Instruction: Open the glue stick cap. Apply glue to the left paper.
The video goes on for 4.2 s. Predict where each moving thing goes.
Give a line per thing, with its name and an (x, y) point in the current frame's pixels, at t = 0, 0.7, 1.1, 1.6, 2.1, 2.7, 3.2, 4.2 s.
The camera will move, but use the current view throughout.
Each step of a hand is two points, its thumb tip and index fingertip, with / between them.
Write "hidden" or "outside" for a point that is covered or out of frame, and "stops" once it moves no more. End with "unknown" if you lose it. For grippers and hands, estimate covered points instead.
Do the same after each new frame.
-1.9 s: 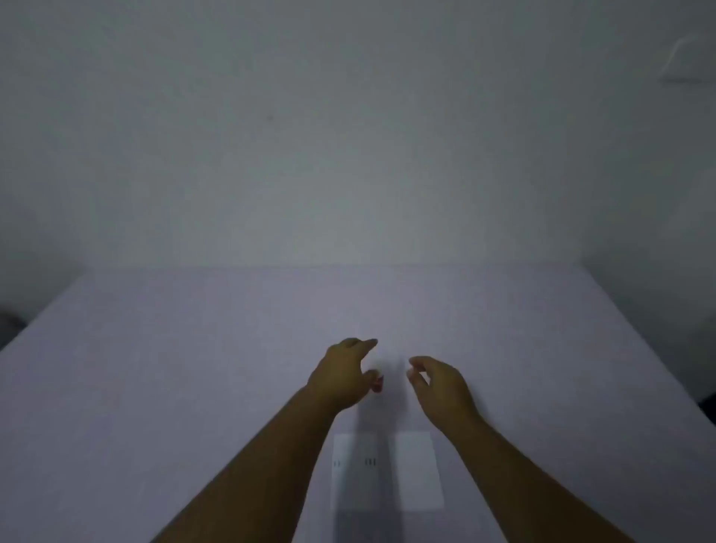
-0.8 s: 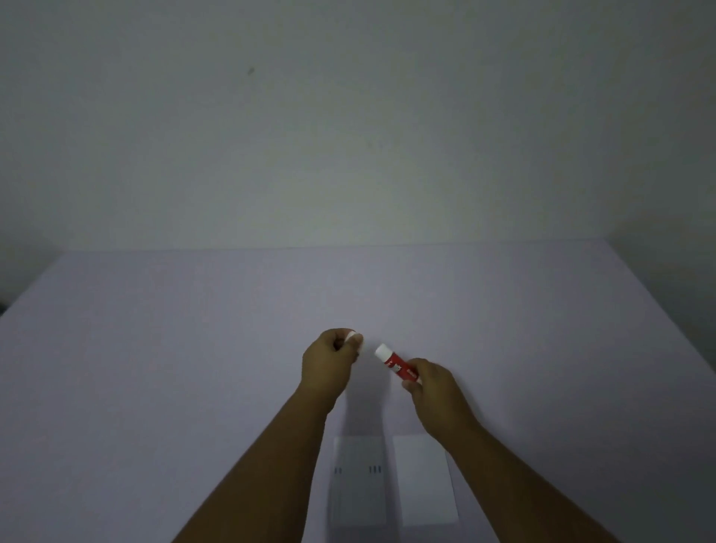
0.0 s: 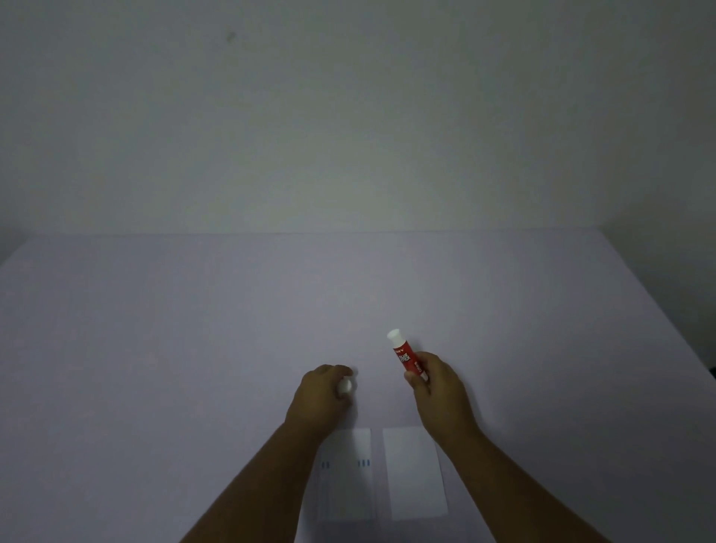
red glue stick: (407, 356) (373, 372) (373, 393) (368, 395) (375, 394) (377, 405) stops
left hand: (347, 391)/(352, 370) (362, 346)/(362, 339) (353, 367)/(360, 358) (348, 370)/(356, 358) (354, 370)/(361, 360) (356, 375)/(364, 363) stops
right hand: (409, 370)/(411, 353) (373, 394)/(371, 374) (395, 404)/(376, 402) (395, 406)/(374, 408) (398, 402)/(378, 415) (398, 397)/(384, 455) (403, 396)/(376, 449) (393, 403)/(373, 425)

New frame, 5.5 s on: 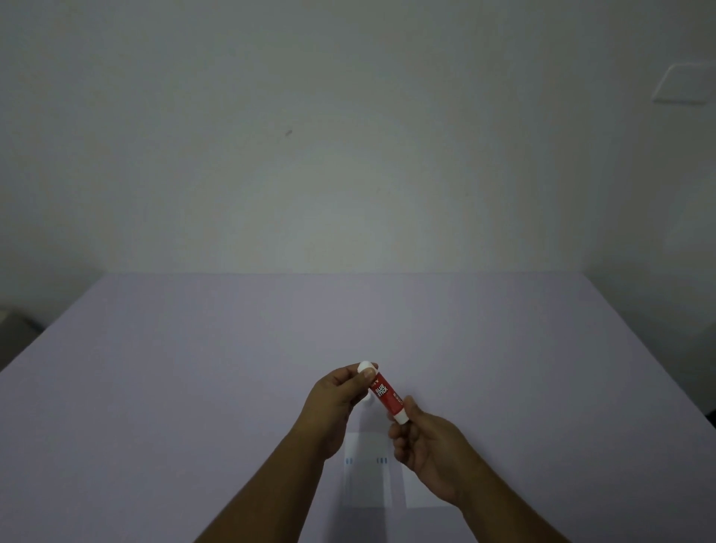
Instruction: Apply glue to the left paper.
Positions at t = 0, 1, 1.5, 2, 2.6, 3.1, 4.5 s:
red glue stick: (386, 394) (390, 430) (367, 456) (371, 435) (378, 442) (386, 437) (418, 394)
left hand: (370, 373)/(378, 368) (355, 497)/(349, 434) (356, 494)/(350, 431) stops
right hand: (403, 398)/(382, 412) (400, 434)/(396, 429) (365, 462)/(365, 453) (369, 438)/(371, 433) (376, 444)/(380, 441) (385, 439)/(388, 436) (424, 398)/(414, 389)

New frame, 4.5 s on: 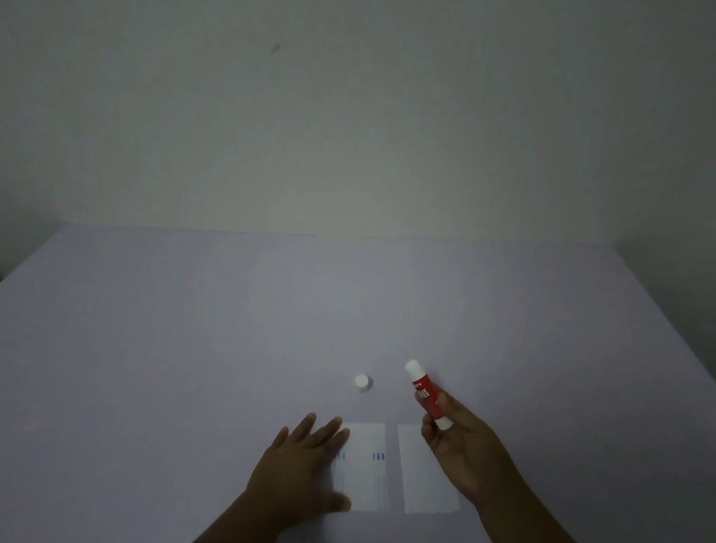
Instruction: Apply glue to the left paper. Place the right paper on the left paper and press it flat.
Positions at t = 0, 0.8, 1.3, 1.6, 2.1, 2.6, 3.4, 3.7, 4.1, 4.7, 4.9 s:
red glue stick: (428, 395) (404, 374) stops
printed paper slip with blue marks: (360, 467) (360, 467) (360, 467) (360, 467) (360, 467) (361, 465) (379, 458) (380, 455) (401, 443) (417, 447) (421, 452)
left hand: (346, 503)/(345, 420) (347, 507)/(347, 425) (346, 507)/(346, 425) (348, 510)/(345, 428) (347, 501)/(344, 426) (347, 494)/(343, 426) (341, 461)/(343, 451) (356, 466)/(360, 477) (387, 461)/(389, 464) (385, 434)/(421, 473) (404, 466)/(408, 468)
right hand: (434, 397)/(421, 385) (399, 383)/(401, 372) (397, 387)/(401, 369) (409, 396)/(423, 373) (389, 506)/(389, 484) (391, 494)/(389, 492) (404, 486)/(402, 506) (410, 490)/(411, 509) (407, 476)/(403, 471) (433, 477)/(423, 472) (447, 479)/(440, 486)

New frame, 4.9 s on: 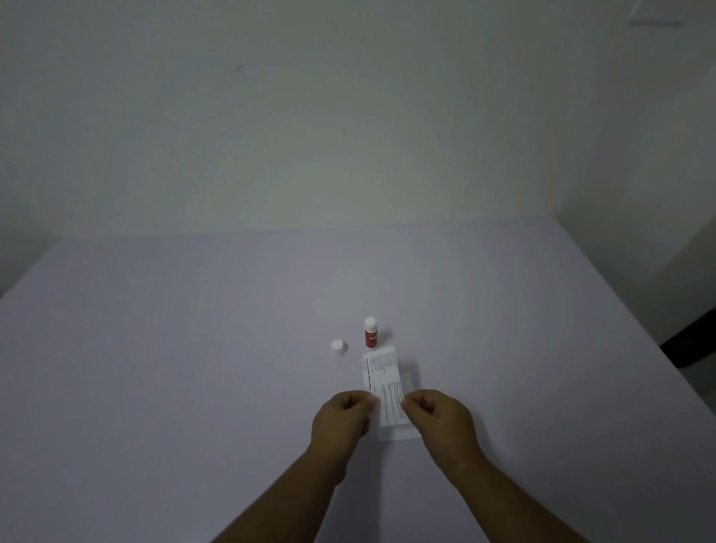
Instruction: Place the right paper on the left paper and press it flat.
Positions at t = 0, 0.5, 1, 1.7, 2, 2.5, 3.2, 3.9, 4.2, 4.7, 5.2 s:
printed paper slip with blue marks: (385, 386) (399, 400) (397, 406) stops
left hand: (370, 397)/(375, 399) (379, 419)/(382, 431) (375, 418)/(375, 429) (377, 417)/(376, 430) (377, 418)/(375, 430) (376, 419)/(372, 431) (375, 415)/(374, 381) (389, 428)/(376, 379) stops
right hand: (405, 402)/(399, 408) (423, 413)/(420, 419) (423, 414)/(427, 430) (421, 417)/(429, 431) (421, 418)/(430, 431) (420, 418)/(429, 430) (417, 417)/(429, 423) (398, 427)/(394, 414) (396, 396)/(394, 370) (400, 419)/(398, 402) (411, 447)/(403, 426)

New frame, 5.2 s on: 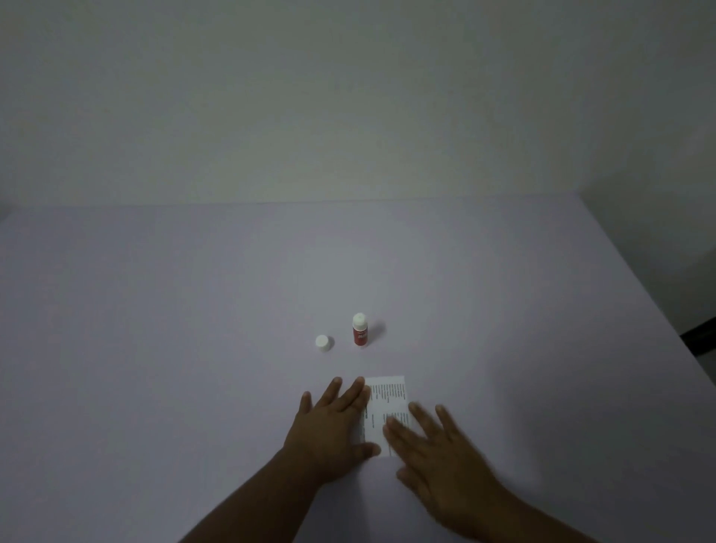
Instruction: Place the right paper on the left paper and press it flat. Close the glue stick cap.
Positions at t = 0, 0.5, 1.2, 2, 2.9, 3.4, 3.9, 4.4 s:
red glue stick: (360, 330) (360, 330) (360, 330) (360, 330) (361, 330) (350, 312) (325, 276) (341, 263)
left hand: (377, 443)/(365, 380) (375, 443)/(364, 381) (366, 422)/(365, 377) (365, 420)/(365, 379) (369, 325)/(361, 314) (347, 296)/(351, 300) (312, 250)/(319, 276) (324, 231)/(331, 260)
right hand: (400, 466)/(393, 436) (405, 481)/(396, 444) (408, 441)/(401, 410) (402, 450)/(399, 415) (365, 332)/(362, 326) (356, 338)/(351, 322) (335, 304)/(332, 306) (339, 299)/(362, 288)

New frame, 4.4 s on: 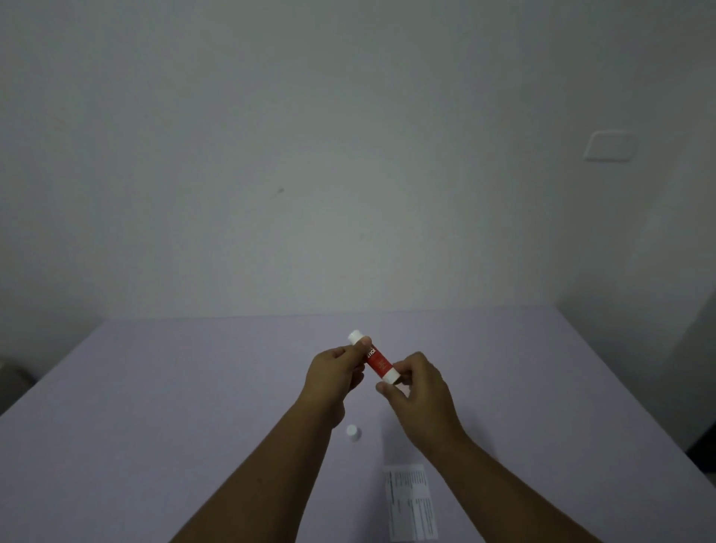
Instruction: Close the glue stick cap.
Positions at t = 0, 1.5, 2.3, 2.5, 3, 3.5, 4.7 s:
red glue stick: (376, 358) (374, 371) (395, 389) (401, 406) (396, 424) (388, 428) (377, 404)
small white cap: (352, 431) (352, 431) (352, 431) (353, 428) (355, 422) (364, 404) (374, 384)
left hand: (365, 338)/(368, 357) (368, 349)/(370, 371) (372, 369)/(366, 376) (359, 414)/(350, 396) (354, 419)/(353, 417) (357, 399)/(364, 396) (377, 388)/(379, 378)
right hand: (376, 382)/(390, 374) (374, 388)/(389, 385) (396, 406)/(403, 407) (402, 424)/(407, 425) (400, 442)/(405, 444) (393, 443)/(400, 446) (370, 412)/(373, 411)

